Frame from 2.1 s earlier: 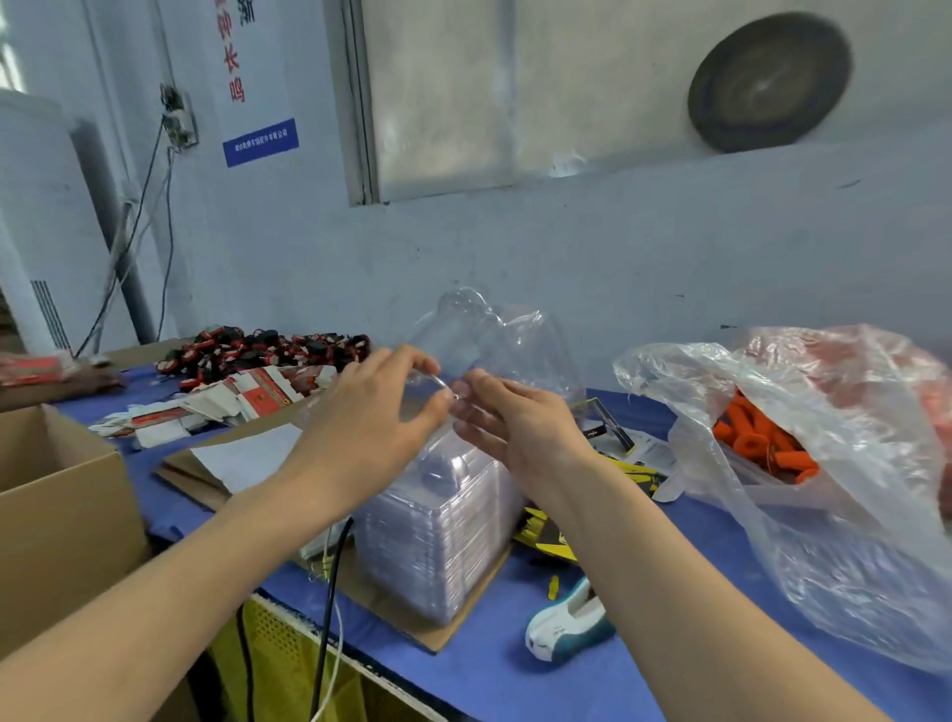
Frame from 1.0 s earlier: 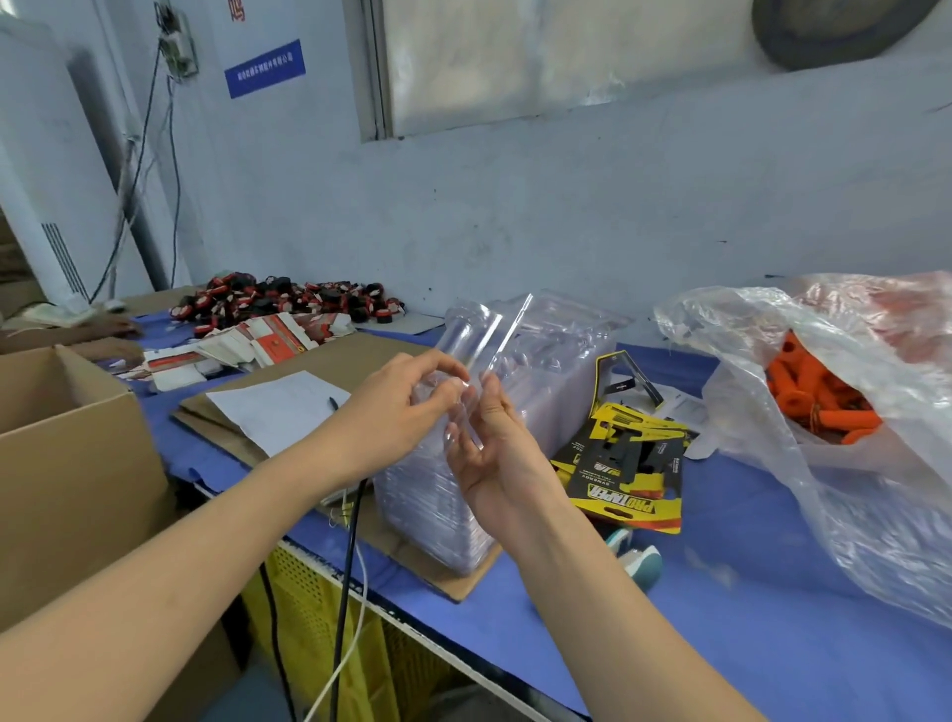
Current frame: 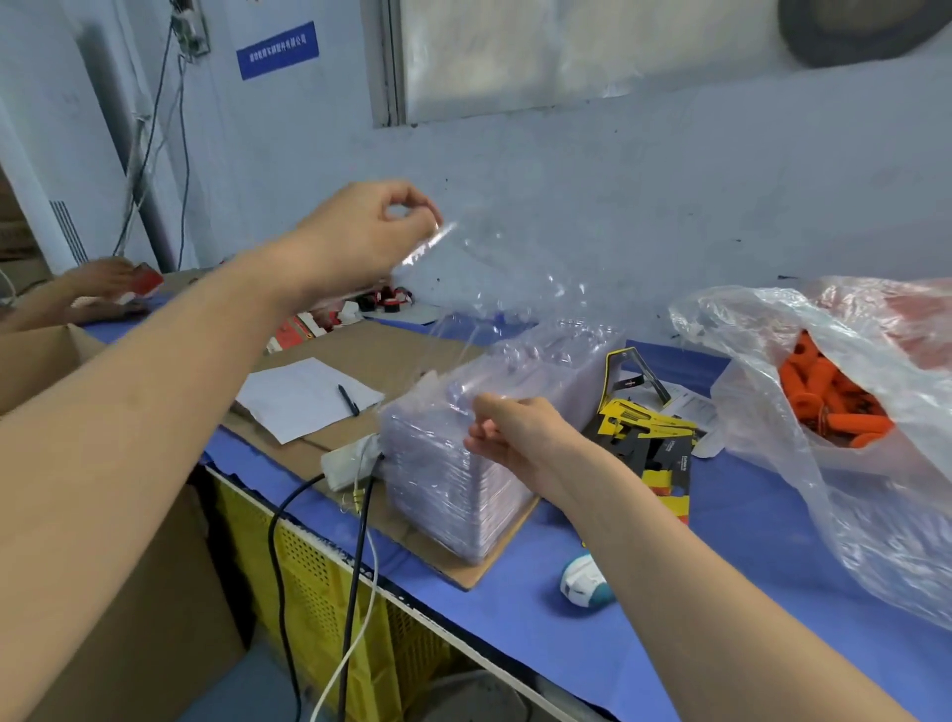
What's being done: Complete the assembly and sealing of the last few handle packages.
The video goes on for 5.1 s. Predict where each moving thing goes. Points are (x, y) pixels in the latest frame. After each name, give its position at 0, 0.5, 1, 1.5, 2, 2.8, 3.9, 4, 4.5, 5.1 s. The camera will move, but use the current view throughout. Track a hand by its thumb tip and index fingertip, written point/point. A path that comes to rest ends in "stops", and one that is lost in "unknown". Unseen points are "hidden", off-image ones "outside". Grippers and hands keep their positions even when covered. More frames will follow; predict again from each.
clear plastic clamshell: (498, 380) (525, 365) outside outside outside stops
clear plastic clamshell: (476, 290) (559, 179) (557, 415) (611, 474) (556, 283) (511, 380) stops
black and yellow insert card: hidden hidden hidden hidden hidden hidden (675, 467) (666, 469) (647, 431) (656, 264)
left hand: (434, 214)/(441, 225) (465, 181)/(482, 188) (617, 414)/(666, 420) (719, 565)/(725, 567) (634, 329)/(638, 314) (617, 387)/(624, 382) (711, 443)/(655, 456) (716, 434)/(665, 455) (712, 357)/(677, 342) (699, 180)/(652, 182)
right hand: (470, 411)/(477, 420) (498, 395)/(519, 397) outside (831, 624)/(801, 584) (795, 604)/(764, 581) (784, 602)/(756, 564) (697, 520)/(710, 464) (685, 515)/(695, 472) (686, 523)/(682, 514) (690, 501)/(678, 472)

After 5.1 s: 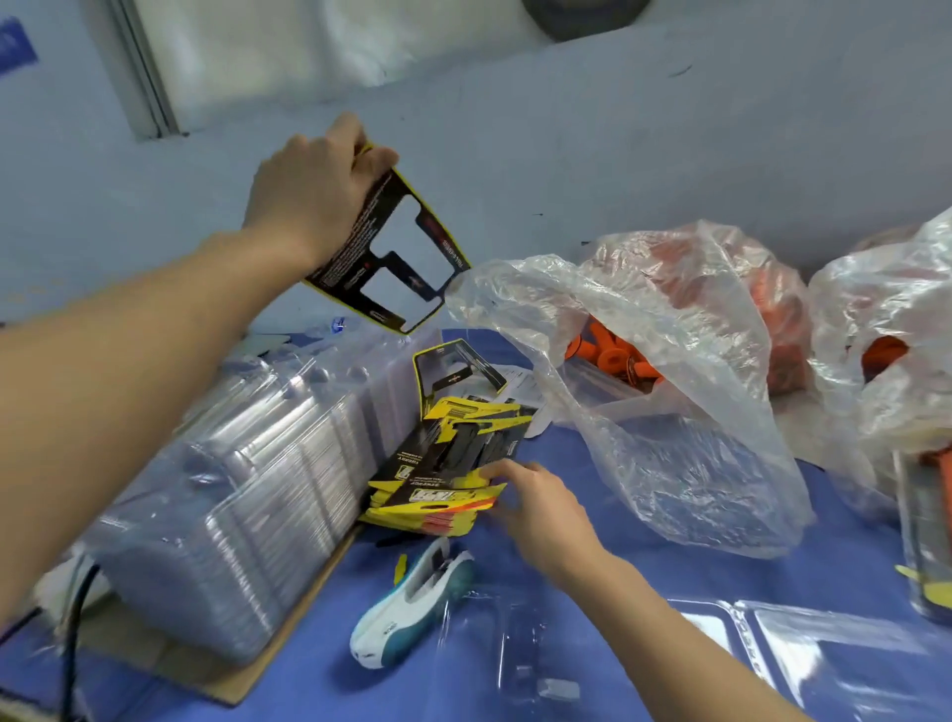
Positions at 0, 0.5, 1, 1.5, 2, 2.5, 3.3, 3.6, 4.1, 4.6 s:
black and yellow insert card: (387, 250) (540, 427) (567, 634) (573, 673) (601, 682) (587, 675) (564, 654) (572, 659) (601, 662) (604, 668)
left hand: (391, 147)/(353, 156) (430, 346)/(437, 355) (475, 557)/(469, 573) (479, 584)/(465, 594) (550, 705)/(546, 612) (565, 694)/(556, 612) outside outside (457, 654)/(454, 637) (511, 523)/(517, 514)
right hand: (492, 498)/(479, 468) (645, 413)/(597, 416) (761, 578)/(729, 541) (738, 632)/(712, 600) (739, 634)/(714, 618) (749, 639)/(721, 617) (751, 644)/(743, 652) (753, 639)/(749, 652) (773, 629)/(755, 632) (748, 510)/(717, 501)

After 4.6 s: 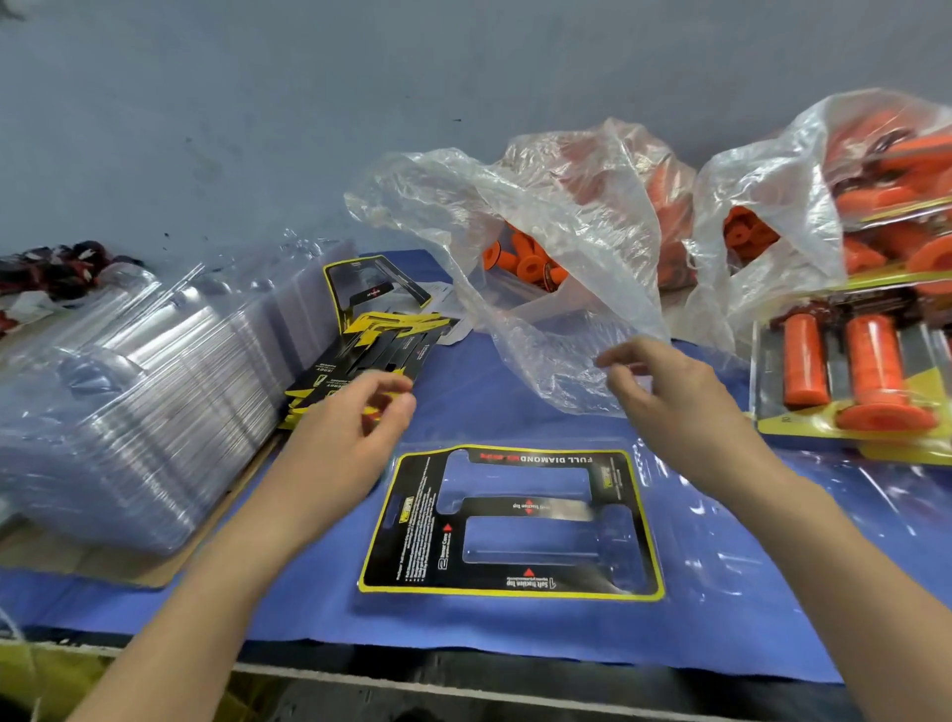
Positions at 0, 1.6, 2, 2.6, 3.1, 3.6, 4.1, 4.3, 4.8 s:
orange rubber handle grip: hidden hidden hidden (500, 347) (518, 384) (529, 406) (501, 461) (513, 473) (521, 479)
right hand: (615, 365)/(593, 362) (638, 298)/(633, 288) (639, 299)/(634, 287) (538, 323)/(533, 303) (576, 366)/(548, 358) (594, 384)/(570, 372) (603, 433)/(601, 435) (603, 437)/(596, 446) (596, 438)/(597, 447)

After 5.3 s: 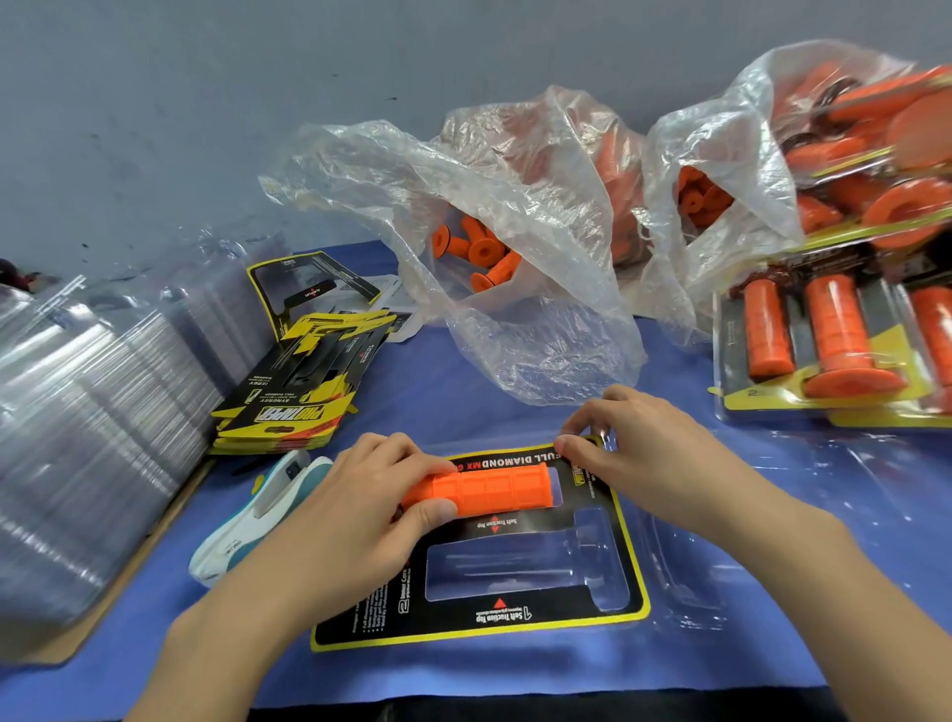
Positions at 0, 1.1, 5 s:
black and yellow insert card: (483, 543) (502, 508) (502, 508)
orange rubber handle grip: (476, 493) (494, 474) (494, 474)
left hand: (459, 503)/(466, 464) (367, 487)/(350, 436) (684, 243)/(689, 248)
right hand: (555, 434)/(559, 442) (581, 429)/(552, 427) (792, 245)/(776, 225)

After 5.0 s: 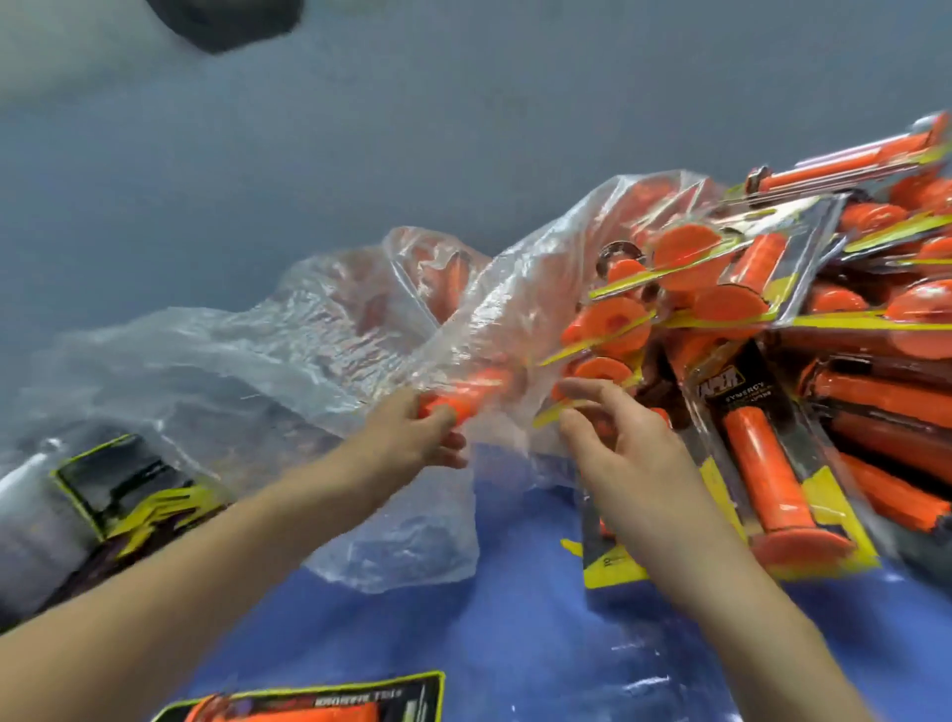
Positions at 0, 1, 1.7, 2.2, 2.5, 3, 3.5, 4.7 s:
orange rubber handle grip: (469, 393) (91, 561) (60, 576) (114, 546) (88, 623) (140, 713) outside outside
left hand: (473, 408)/(487, 406) (122, 580)/(157, 562) (107, 621)/(128, 575) (111, 633)/(115, 566) (129, 627)/(157, 607) outside/(166, 659) outside/(229, 669) outside
right hand: (562, 411)/(545, 389) (216, 571)/(142, 590) (144, 620)/(72, 662) (166, 615)/(117, 614) (210, 603)/(166, 615) (298, 609)/(289, 648) outside/(260, 704) outside

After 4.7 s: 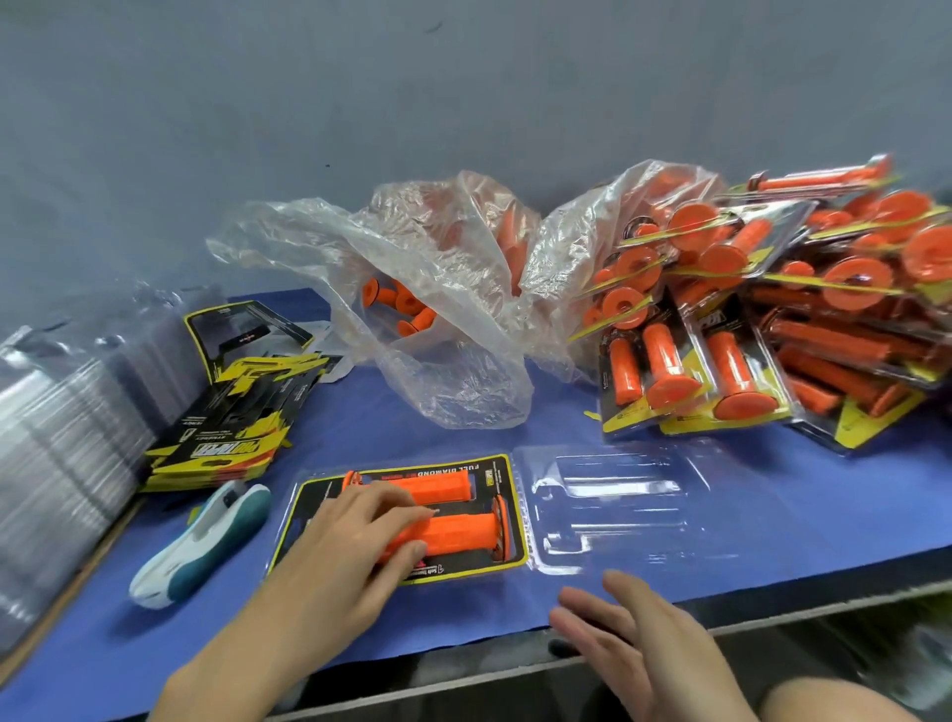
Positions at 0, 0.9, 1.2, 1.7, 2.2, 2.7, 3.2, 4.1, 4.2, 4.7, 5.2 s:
clear plastic clamshell: (524, 511) (516, 505) (486, 495) (396, 526) (444, 510) (455, 538) (418, 506) (447, 481) stops
black and yellow insert card: (402, 517) (404, 519) (403, 526) (389, 533) (437, 516) (451, 546) (411, 509) (446, 483) stops
orange rubber handle grip: (414, 487) (414, 487) (414, 487) (422, 488) (457, 477) (445, 501) (401, 494) (436, 490) stops
orange rubber handle grip: (446, 533) (423, 549) (423, 549) (435, 544) (483, 524) (492, 511) (418, 471) (413, 455) stops
white and teal stapler: (201, 543) (201, 543) (201, 543) (201, 543) (201, 543) (201, 543) (201, 543) (201, 543) (207, 543) (246, 540) (373, 575)
left hand: (424, 546)/(434, 521) (292, 535)/(295, 556) (289, 541)/(291, 555) (219, 507)/(232, 500) (360, 585)/(358, 598) (321, 592)/(316, 598) (405, 601)/(402, 611) (315, 523)/(315, 503) (278, 513)/(283, 472) (284, 485)/(282, 519) (401, 499)/(418, 552)
right hand: (592, 572)/(580, 587) (582, 529)/(583, 531) (522, 527)/(531, 515) (527, 584)/(484, 567) (560, 547)/(545, 548) (473, 585)/(477, 608) (450, 631)/(436, 625) (506, 543)/(510, 549) (504, 534)/(505, 537) (505, 533)/(513, 537) (511, 543)/(519, 541)

